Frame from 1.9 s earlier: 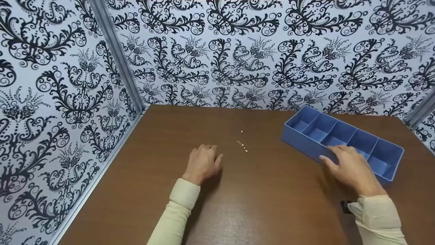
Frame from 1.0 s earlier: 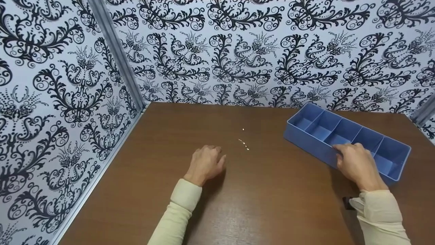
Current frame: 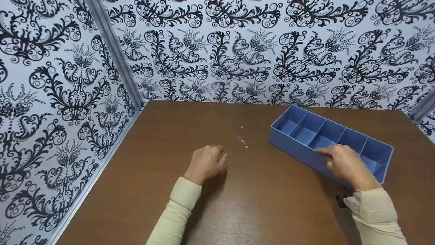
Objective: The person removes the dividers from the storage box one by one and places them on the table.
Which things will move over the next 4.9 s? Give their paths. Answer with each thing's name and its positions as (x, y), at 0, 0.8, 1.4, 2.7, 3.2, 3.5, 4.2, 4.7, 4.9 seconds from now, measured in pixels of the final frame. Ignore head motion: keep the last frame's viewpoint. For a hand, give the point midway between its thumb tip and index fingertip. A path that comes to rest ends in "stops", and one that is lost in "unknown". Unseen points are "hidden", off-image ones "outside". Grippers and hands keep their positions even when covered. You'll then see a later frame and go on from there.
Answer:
blue plastic storage box: (328, 142) (307, 143) (288, 145) (262, 152) (260, 154) stops
blue plastic divider: (361, 148) (338, 143) (319, 140) (290, 143) (288, 144) stops
blue plastic divider: (339, 137) (317, 136) (297, 137) (269, 144) (267, 145) stops
left hand: (226, 156) (223, 154) (218, 149) (213, 148) (211, 150) stops
right hand: (325, 155) (307, 159) (291, 160) (267, 168) (267, 170) (267, 171) (288, 153) (294, 153) (292, 153)

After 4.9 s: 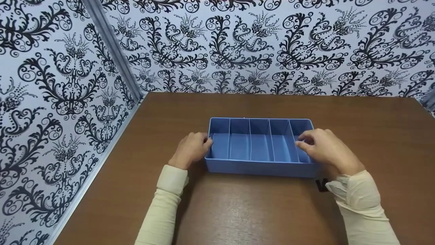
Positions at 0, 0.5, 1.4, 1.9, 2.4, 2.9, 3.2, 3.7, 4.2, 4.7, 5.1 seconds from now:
right hand: (297, 144) (294, 146) (294, 141) (294, 142) (295, 141) (296, 138) (296, 138) (296, 136) (297, 135) (298, 132) (299, 131)

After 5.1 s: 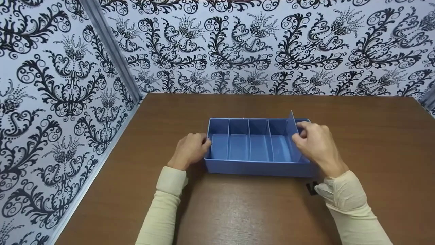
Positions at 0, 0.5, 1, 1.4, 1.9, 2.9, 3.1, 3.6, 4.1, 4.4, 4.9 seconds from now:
blue plastic divider: (294, 133) (295, 133) (296, 133) (298, 132) (302, 131) (336, 127) (336, 128) (333, 134) (328, 138) stops
right hand: (298, 131) (298, 130) (299, 128) (303, 127) (310, 124) (348, 121) (348, 122) (343, 128) (337, 132) (335, 133) (338, 140)

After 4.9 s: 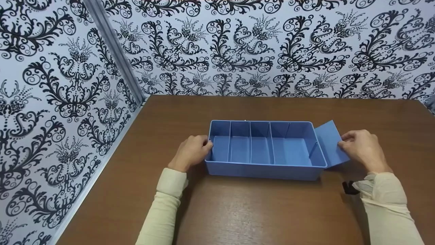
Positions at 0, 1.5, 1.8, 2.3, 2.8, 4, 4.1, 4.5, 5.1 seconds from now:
blue plastic divider: (331, 144) (331, 151) (332, 152) (333, 153) (323, 153) stops
right hand: (341, 143) (343, 155) (344, 156) (346, 157) (341, 153) (300, 135) (295, 134) (279, 138) (275, 140)

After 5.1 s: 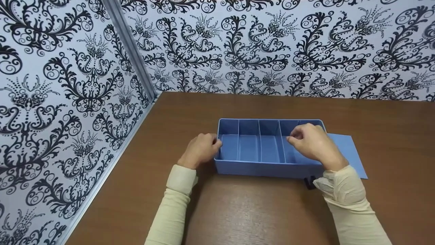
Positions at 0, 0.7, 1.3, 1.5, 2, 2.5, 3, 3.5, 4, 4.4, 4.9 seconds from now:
right hand: (289, 141) (283, 143) (281, 145) (281, 145) (281, 147) (281, 148) (281, 148) (282, 148) (283, 148) (282, 146) (284, 149)

